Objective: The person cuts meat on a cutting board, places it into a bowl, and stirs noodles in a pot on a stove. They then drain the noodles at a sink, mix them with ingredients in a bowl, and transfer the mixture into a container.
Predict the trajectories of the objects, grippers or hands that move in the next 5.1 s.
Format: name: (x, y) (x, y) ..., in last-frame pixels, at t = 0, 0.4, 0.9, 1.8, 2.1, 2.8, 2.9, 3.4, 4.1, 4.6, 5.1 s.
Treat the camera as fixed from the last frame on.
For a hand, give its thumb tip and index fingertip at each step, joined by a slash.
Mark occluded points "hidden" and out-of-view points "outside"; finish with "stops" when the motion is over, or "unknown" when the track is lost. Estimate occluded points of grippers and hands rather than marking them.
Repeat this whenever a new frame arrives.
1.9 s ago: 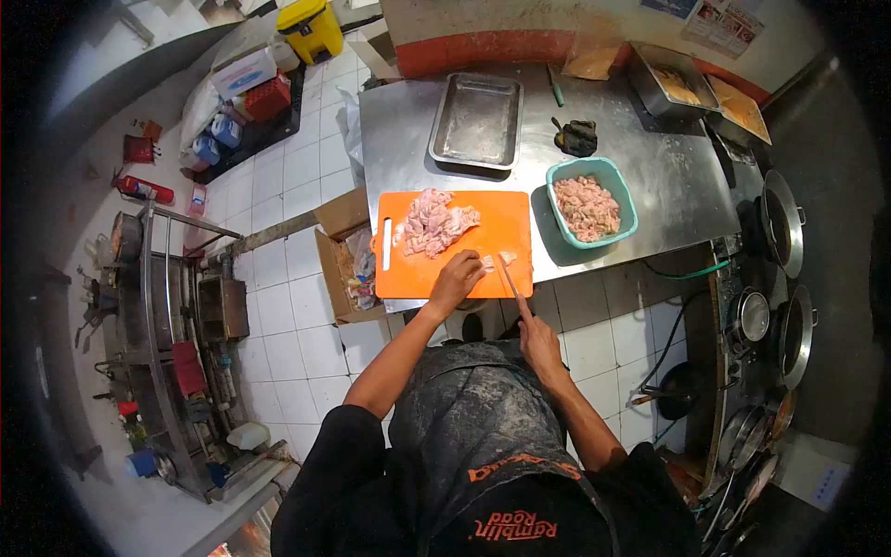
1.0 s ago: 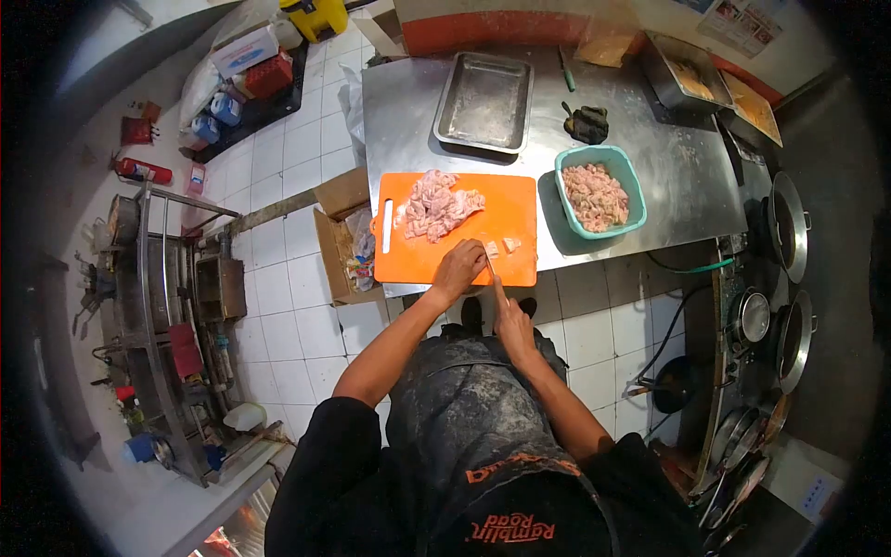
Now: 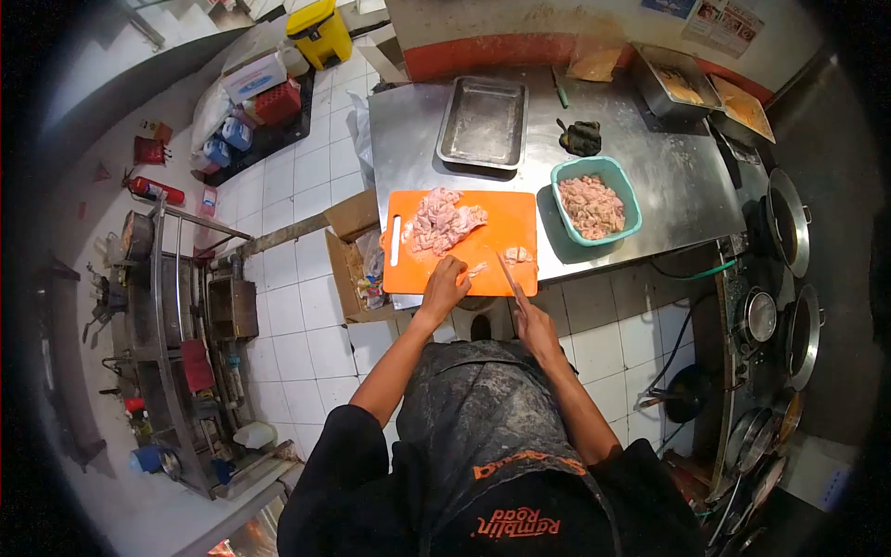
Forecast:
kitchen knife: (511, 281) (543, 268) (586, 292) (590, 293) (604, 294) (589, 282) (586, 285) (575, 275) (572, 280) (522, 286) (533, 271)
small bunch of raw meat bits: (512, 256) (515, 253) (524, 260) (563, 199) hidden hidden hidden hidden hidden hidden hidden
long strip of raw meat: hidden hidden hidden hidden hidden hidden (434, 205) (441, 202) (469, 193) (479, 262) (494, 259)
left hand: (467, 275)/(462, 265) (493, 266)/(496, 261) (519, 261)/(521, 255) (557, 192)/(562, 192) (491, 207)/(494, 191) (442, 203)/(438, 192) (439, 205)/(440, 198) (437, 210)/(438, 198) (468, 184)/(474, 195) (455, 263)/(454, 274) (478, 268)/(476, 256)
right hand: (519, 313)/(521, 280) (546, 297)/(554, 264) (580, 323)/(595, 295) (579, 321)/(596, 298) (592, 321)/(609, 300) (581, 313)/(597, 288) (578, 316)/(593, 292) (569, 306)/(583, 281) (567, 310)/(580, 285) (526, 313)/(532, 283) (535, 297)/(540, 267)

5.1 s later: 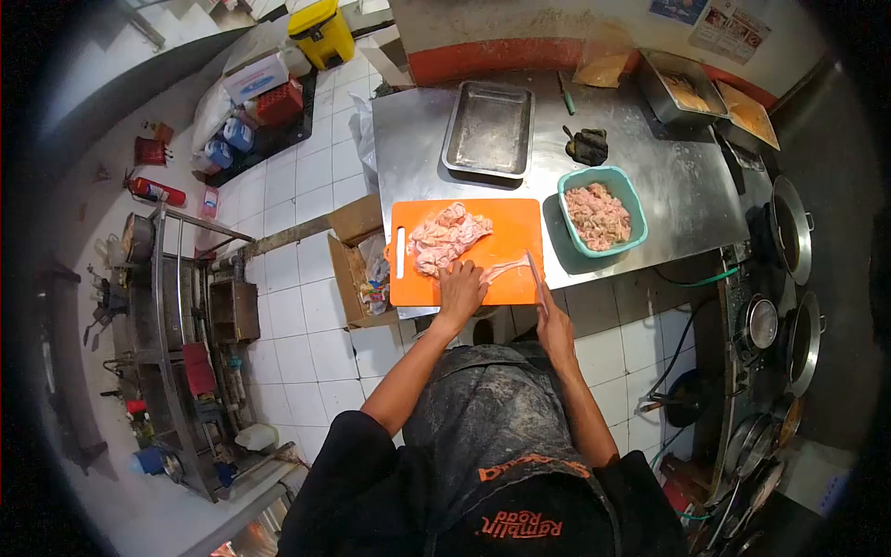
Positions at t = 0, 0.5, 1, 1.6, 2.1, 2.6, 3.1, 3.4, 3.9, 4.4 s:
kitchen knife: (537, 281) (540, 281) (535, 281) (525, 295) (526, 291) (517, 275) (524, 295) (522, 288) (525, 297) (510, 296)
long strip of raw meat: (498, 269) (498, 272) (499, 273) (516, 266) (518, 265) (519, 265) (519, 266) (521, 267) (522, 266) (506, 271)
left hand: (483, 278)/(481, 266) (441, 284)/(438, 278) (479, 291)/(479, 284) (513, 272)/(512, 267) (512, 270)/(511, 266) (513, 272)/(512, 268) (516, 269)/(514, 266) (514, 271)/(513, 267) (512, 273)/(512, 268) (499, 281)/(497, 273)
right hand: (539, 308)/(544, 278) (547, 311)/(551, 281) (539, 312)/(544, 281) (527, 322)/(529, 287) (526, 319)/(532, 289) (518, 306)/(524, 274) (525, 323)/(528, 288) (527, 321)/(529, 283) (535, 326)/(533, 291) (519, 323)/(518, 292)

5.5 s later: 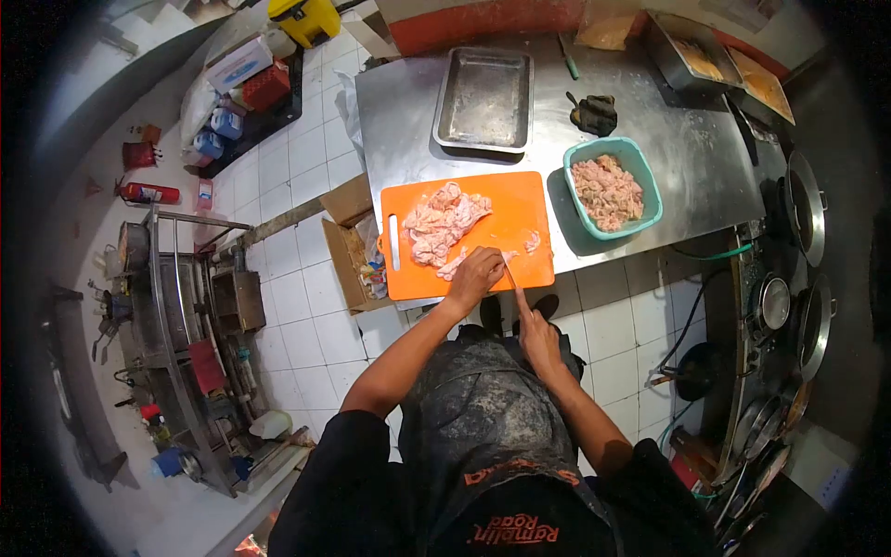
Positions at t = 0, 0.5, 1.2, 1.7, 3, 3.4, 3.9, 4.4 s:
kitchen knife: (515, 285) (505, 265) (529, 276) (542, 270) (540, 271) (527, 275) stops
left hand: (502, 265)/(500, 259) (501, 264)/(500, 258) (490, 275)/(489, 263) (515, 252)/(513, 243) (499, 260)/(493, 255) (475, 272)/(469, 267) (508, 260)/(507, 256) (506, 262)/(503, 258)
right hand: (525, 316)/(521, 281) (518, 298)/(514, 263) (535, 308)/(537, 275) (546, 300)/(549, 266) (541, 303)/(552, 273) (534, 306)/(536, 273) stops

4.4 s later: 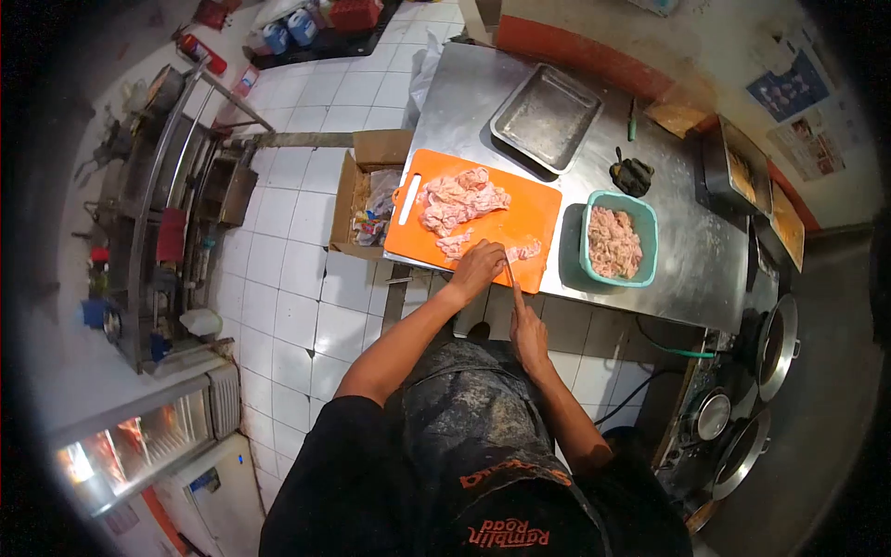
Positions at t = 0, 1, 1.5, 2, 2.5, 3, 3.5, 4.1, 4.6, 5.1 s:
kitchen knife: (514, 285) (527, 295) (490, 285) (487, 286) (488, 285) (467, 279) (467, 269) (467, 288) (504, 285) (539, 277)
left hand: (501, 260)/(500, 255) (496, 266)/(496, 254) (484, 262)/(486, 257) (484, 260)/(486, 254) (482, 260)/(484, 254) (460, 258)/(463, 249) (465, 260)/(464, 257) (465, 262)/(464, 258) (479, 260)/(478, 255) (451, 245)/(450, 237)
right hand: (514, 311)/(518, 280) (530, 332)/(533, 299) (486, 316)/(497, 285) (481, 315)/(492, 281) (486, 322)/(498, 288) (458, 314)/(475, 284) (460, 302)/(475, 269) (459, 320)/(472, 283) (499, 316)/(512, 283) (523, 306)/(545, 279)

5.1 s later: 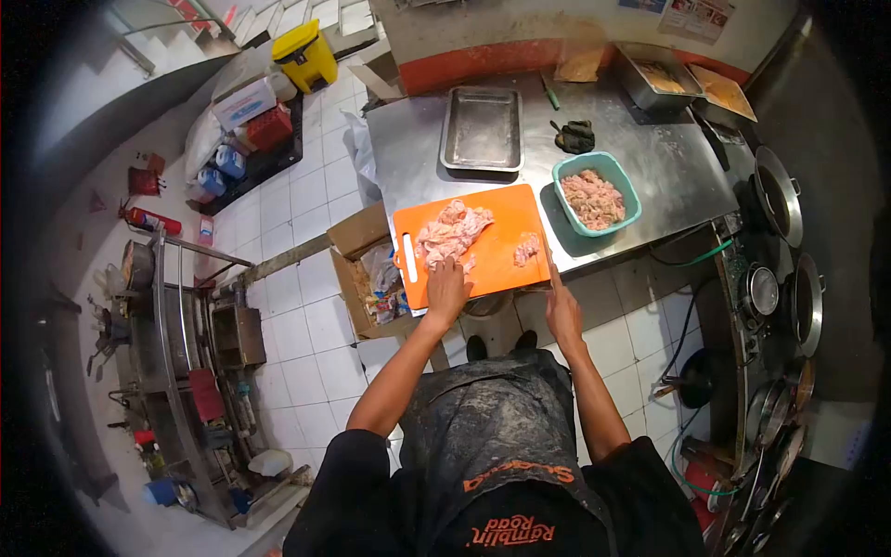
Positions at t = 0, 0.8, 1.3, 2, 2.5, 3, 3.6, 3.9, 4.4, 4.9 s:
kitchen knife: (550, 260) (515, 285) (509, 285) (506, 287) (514, 291) (494, 294) (493, 294) (497, 298) (492, 292) (498, 297)
short piece of raw meat: (464, 265) (494, 270) (504, 266) (504, 265) (502, 267) (491, 272) stops
left hand: (465, 276)/(461, 270) (472, 274)/(474, 268) (494, 271)/(494, 266) (498, 274)/(496, 270) (495, 275)/(492, 269) (483, 277)/(483, 271) (485, 276)/(484, 273) (483, 277)/(483, 274) (485, 278)/(485, 274) (473, 283)/(472, 280)
right hand: (551, 292)/(556, 259) (522, 318)/(520, 286) (522, 319)/(517, 286) (517, 320)/(511, 285) (525, 323)/(522, 291) (500, 325)/(501, 293) (500, 320)/(497, 284) (506, 329)/(501, 293) (504, 320)/(500, 284) (515, 332)/(507, 297)

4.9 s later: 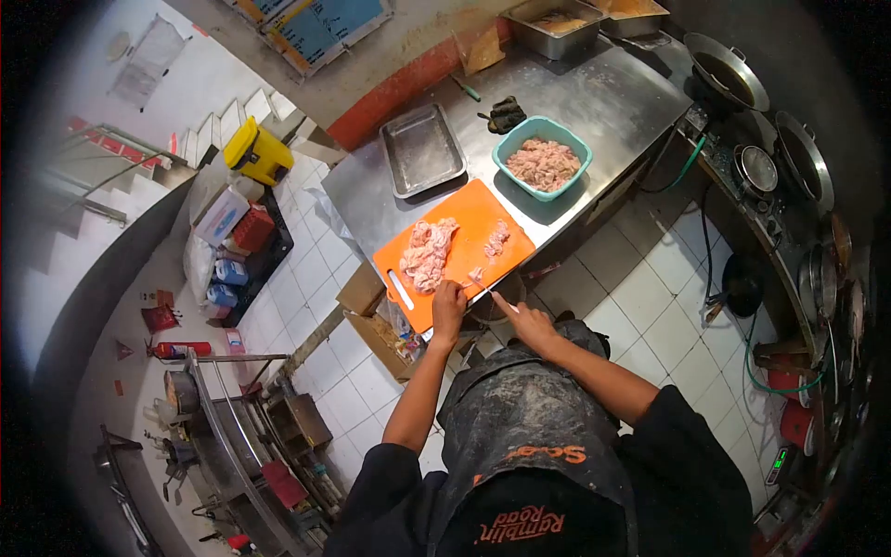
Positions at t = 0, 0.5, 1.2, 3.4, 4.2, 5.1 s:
kitchen knife: (489, 291) (514, 240) (596, 252) hidden (823, 396) (833, 407)
long strip of raw meat: (496, 241) (497, 242) (492, 203) hidden hidden hidden
short piece of raw meat: (475, 274) (490, 248) hidden hidden hidden hidden
left hand: (461, 288)/(459, 286) (494, 252)/(495, 232) (505, 195)/(501, 195) (755, 390)/(750, 390) (815, 413)/(815, 413) (830, 421)/(828, 421)
right hand: (519, 316)/(496, 288) (527, 265)/(520, 234) (596, 278)/(603, 250) (684, 522)/(680, 519) (784, 501)/(783, 501) (833, 436)/(830, 437)

